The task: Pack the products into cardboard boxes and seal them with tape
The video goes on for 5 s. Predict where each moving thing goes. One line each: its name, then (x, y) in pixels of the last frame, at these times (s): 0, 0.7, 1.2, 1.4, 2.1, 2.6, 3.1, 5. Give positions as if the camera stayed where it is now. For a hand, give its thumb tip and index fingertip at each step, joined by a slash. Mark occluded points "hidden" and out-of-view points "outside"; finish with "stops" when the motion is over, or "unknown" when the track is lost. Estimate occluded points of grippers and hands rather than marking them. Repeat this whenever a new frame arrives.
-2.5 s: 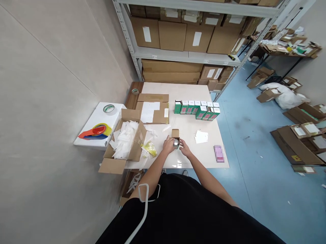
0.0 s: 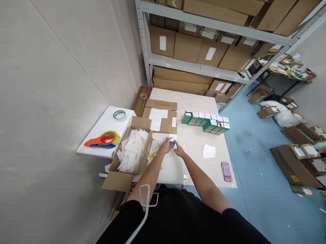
orange and blue tape dispenser: (103, 140) (103, 140) (104, 142) (104, 142) (175, 145) (207, 164) (213, 171) (214, 172)
left hand: (173, 147)/(173, 138) (141, 137)/(138, 130) (88, 164)/(83, 157) (79, 173)/(73, 167) (147, 138)/(145, 132) (196, 146)/(193, 143) (199, 169)/(197, 165) unknown
right hand: (175, 150)/(174, 140) (158, 152)/(154, 147) (106, 150)/(105, 143) (108, 148)/(108, 145) (176, 151)/(175, 150) (208, 170)/(206, 166) (214, 176)/(213, 170) (172, 130)/(176, 130)

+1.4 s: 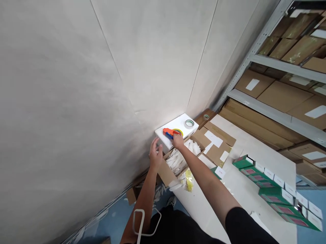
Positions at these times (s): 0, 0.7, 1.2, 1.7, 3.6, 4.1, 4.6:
orange and blue tape dispenser: (172, 134) (227, 180) (248, 238) outside outside stops
brown cardboard carton with white labels: (214, 142) (214, 142) (214, 142) (214, 142) (210, 141) (212, 140) (219, 135)
left hand: (160, 145)/(159, 139) (214, 155)/(213, 148) (255, 202)/(251, 195) (240, 234)/(236, 224) unknown
right hand: (172, 140)/(173, 137) (225, 187)/(224, 184) outside/(245, 240) outside (217, 160)/(220, 163) (223, 159)/(226, 160) (234, 147)/(236, 151)

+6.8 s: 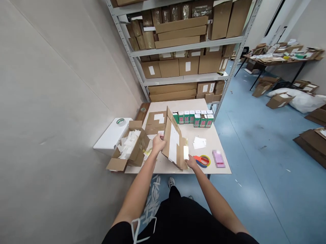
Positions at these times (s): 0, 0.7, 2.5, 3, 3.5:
brown cardboard carton with white labels: (175, 140) (182, 136) (176, 145) (179, 145) (180, 145)
left hand: (165, 141)/(164, 138) (178, 132)/(176, 130) (160, 146)/(154, 138) (164, 154)/(162, 153) (165, 151)/(166, 147)

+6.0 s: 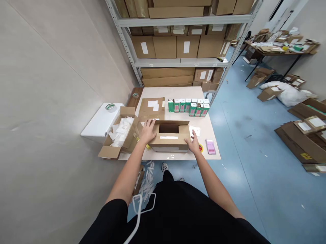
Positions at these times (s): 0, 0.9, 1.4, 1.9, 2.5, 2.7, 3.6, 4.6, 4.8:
orange and blue tape dispenser: (200, 148) (197, 146) (201, 144) (215, 131) (176, 132) (177, 132) (180, 134) (169, 130) (166, 128)
brown cardboard carton with white labels: (170, 136) (165, 136) (164, 135) (173, 136) (179, 138) stops
left hand: (157, 133)/(156, 119) (157, 140)/(151, 130) (155, 138)/(150, 130) (166, 139)/(159, 130) (170, 137)/(166, 130) (166, 132)/(166, 129) (172, 120)/(170, 123) (153, 128)/(150, 127) (154, 130)/(152, 130)
right hand: (185, 138)/(192, 130) (193, 151)/(194, 147) (197, 148)/(197, 146) (211, 137)/(213, 137) (179, 135)/(180, 134) (181, 138)/(182, 136) (181, 139)/(183, 137) (173, 126)/(173, 126) (171, 126)/(171, 126)

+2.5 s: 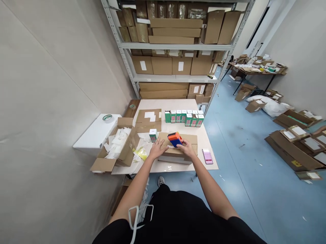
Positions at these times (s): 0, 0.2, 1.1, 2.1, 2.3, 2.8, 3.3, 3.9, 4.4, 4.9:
orange and blue tape dispenser: (176, 140) (177, 140) (178, 141) (169, 138) stops
left hand: (168, 147)/(164, 139) (165, 142)/(164, 138) (171, 129)/(169, 133) (151, 138)/(149, 137) (152, 140)/(150, 140) (156, 142)/(154, 142) (155, 142)/(153, 142) (156, 143)/(155, 144) (155, 145)/(152, 145) (163, 148)/(162, 138)
right hand: (177, 144)/(178, 143) (179, 146)/(180, 145) (179, 148)/(181, 146) (171, 136)/(171, 135) (169, 135)/(169, 135) (168, 135)/(168, 135) (168, 135)/(168, 135) (168, 135)/(168, 135) (168, 134)/(169, 135) (168, 135)/(171, 135)

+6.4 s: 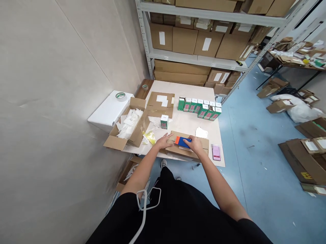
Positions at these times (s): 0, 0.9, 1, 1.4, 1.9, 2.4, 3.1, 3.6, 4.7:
orange and blue tape dispenser: (183, 142) (222, 152) (225, 153) (227, 154) (218, 152) (215, 161) (213, 149) (208, 152) (209, 152)
left hand: (172, 146)/(172, 135) (172, 145)/(171, 133) (172, 145)/(171, 133) (172, 144)/(171, 132) (173, 144)/(171, 132) (172, 143)/(170, 132) (172, 142)/(169, 131) (172, 142)/(169, 131) (168, 137)/(164, 133)
right hand: (184, 139)/(187, 141) (224, 149)/(227, 152) (227, 150)/(230, 153) (228, 151)/(232, 154) (218, 150)/(221, 152) (217, 160)/(218, 162) (213, 154)/(214, 150) (206, 157)/(208, 153) (198, 144)/(199, 144)

